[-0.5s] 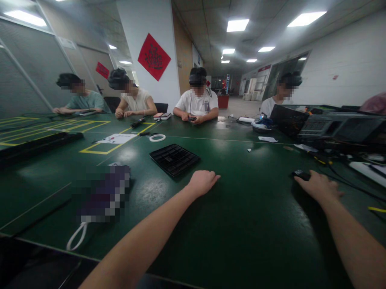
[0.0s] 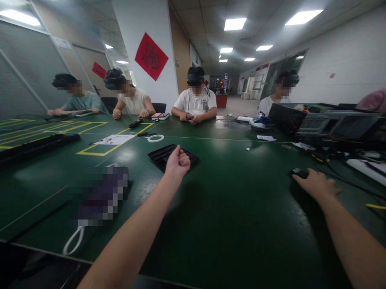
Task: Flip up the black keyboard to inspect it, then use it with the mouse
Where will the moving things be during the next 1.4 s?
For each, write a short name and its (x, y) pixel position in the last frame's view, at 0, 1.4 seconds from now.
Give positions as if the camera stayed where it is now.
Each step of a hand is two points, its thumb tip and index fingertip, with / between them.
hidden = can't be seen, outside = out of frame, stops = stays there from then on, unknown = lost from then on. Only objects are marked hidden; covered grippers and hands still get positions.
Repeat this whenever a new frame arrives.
left hand: (180, 147)/(181, 155) (180, 165)/(172, 158)

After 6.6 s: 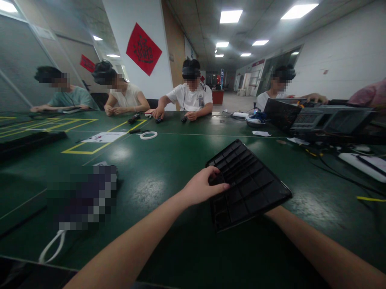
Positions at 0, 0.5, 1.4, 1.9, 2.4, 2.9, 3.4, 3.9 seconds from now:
black keyboard-like gridded panel: (245, 184) (222, 168) (165, 160) (165, 160) (165, 160) (165, 160) (165, 160) (168, 160)
small black mouse-like device: hidden hidden (287, 167) (284, 167) (286, 168) (287, 168) (288, 168) (255, 161)
left hand: (226, 184)/(221, 174) (210, 171)/(202, 165) (179, 153)/(174, 152) (219, 185)/(219, 180) (217, 183)/(212, 179) (213, 181)/(209, 184) (212, 171)/(206, 181) (163, 149)/(158, 154)

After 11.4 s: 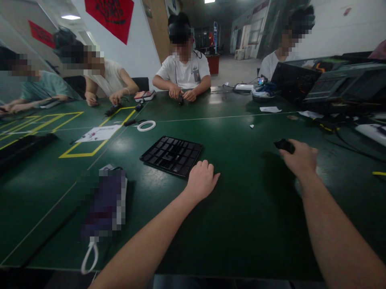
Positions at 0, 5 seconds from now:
black keyboard-like gridded panel: (173, 156) (247, 176)

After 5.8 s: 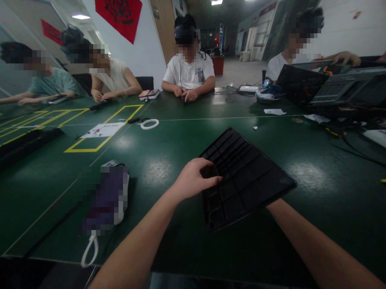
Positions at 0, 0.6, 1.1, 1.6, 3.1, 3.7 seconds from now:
black keyboard-like gridded panel: (241, 177) (162, 145) (158, 150) (159, 149) stops
small black mouse-like device: hidden (320, 155) (313, 159) (313, 156) (288, 151) (252, 156)
left hand: (222, 179)/(217, 170) (167, 149)/(156, 151) (179, 147)/(177, 144) (210, 168)/(210, 157) (161, 144)/(157, 149) (164, 154)/(156, 157)

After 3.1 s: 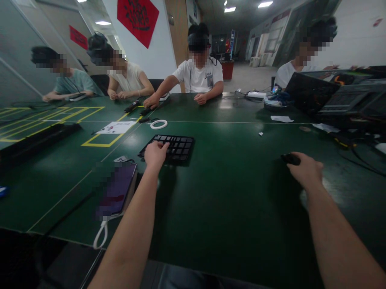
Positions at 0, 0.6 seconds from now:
small black mouse-like device: (291, 159) (255, 161)
left hand: (169, 144)/(164, 148) (170, 154)/(163, 156)
right hand: (289, 163)/(292, 155) (253, 168)/(250, 155)

